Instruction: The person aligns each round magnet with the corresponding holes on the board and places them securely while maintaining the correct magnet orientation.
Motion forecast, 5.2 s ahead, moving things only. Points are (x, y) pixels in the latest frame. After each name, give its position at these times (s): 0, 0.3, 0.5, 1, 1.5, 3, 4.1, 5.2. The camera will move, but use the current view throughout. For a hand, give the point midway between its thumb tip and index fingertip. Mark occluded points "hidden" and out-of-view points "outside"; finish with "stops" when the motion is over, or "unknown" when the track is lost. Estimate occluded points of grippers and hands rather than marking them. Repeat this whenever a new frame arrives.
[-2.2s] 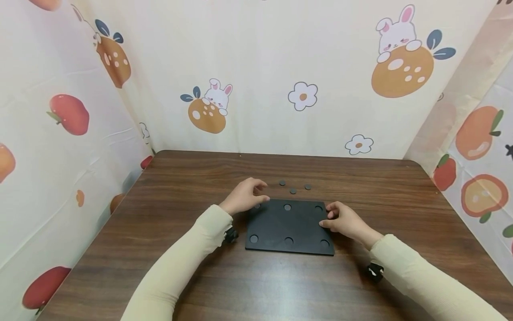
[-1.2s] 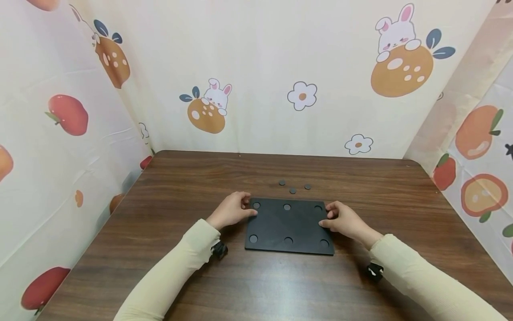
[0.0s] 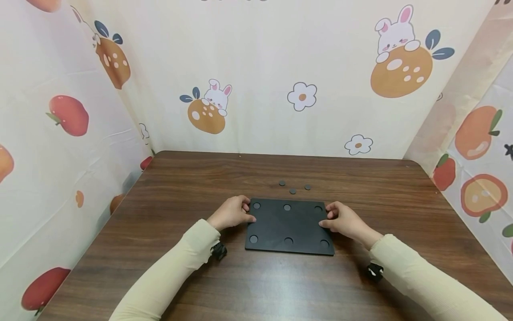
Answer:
right hand: (324, 219) (324, 218) (324, 217) (326, 210) (324, 188) (307, 180) (309, 187) (310, 188)

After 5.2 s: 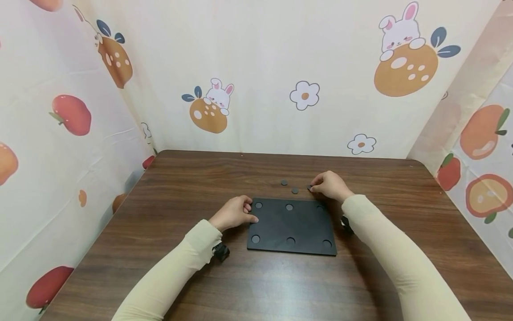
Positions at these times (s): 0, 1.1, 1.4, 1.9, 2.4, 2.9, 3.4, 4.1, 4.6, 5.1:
round dark gray magnet: (310, 188) (316, 191) (316, 193) (310, 200) (303, 209) (296, 223) (294, 233) (292, 239) stops
right hand: (312, 188) (318, 193) (317, 195) (312, 203) (305, 213) (298, 226) (295, 236) (292, 242) unknown

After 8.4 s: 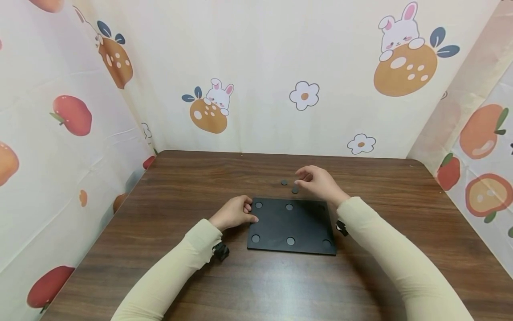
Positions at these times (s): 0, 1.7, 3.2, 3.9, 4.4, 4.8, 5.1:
round dark gray magnet: (295, 191) (295, 190) (296, 191) (301, 193) (306, 194) (312, 197) (315, 200)
right hand: (296, 180) (296, 190) (297, 192) (303, 192) (309, 195) (315, 199) (317, 202)

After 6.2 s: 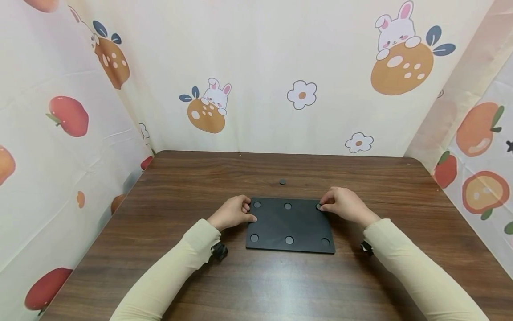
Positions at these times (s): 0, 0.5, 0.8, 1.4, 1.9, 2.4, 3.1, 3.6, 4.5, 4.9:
right hand: (322, 208) (321, 209) (321, 208) (321, 208) (314, 194) (303, 181) (289, 172) (283, 173) (282, 177) (281, 181)

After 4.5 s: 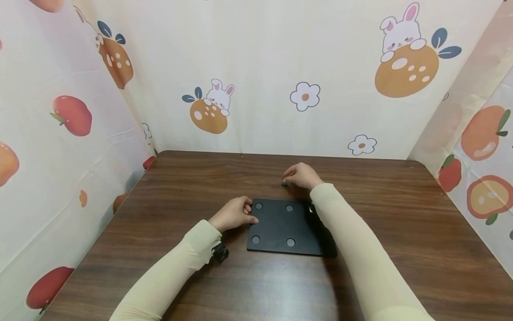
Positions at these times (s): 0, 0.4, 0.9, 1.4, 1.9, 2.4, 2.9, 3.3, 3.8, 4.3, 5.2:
round dark gray magnet: (285, 184) (285, 183) (284, 185) (285, 184) (287, 185) (292, 188) (301, 193) (307, 199) (316, 210) (325, 225) (327, 241)
right hand: (284, 179) (283, 183) (284, 184) (285, 184) (286, 184) (294, 188) (303, 195) (309, 203) (318, 213) (327, 228) (329, 244)

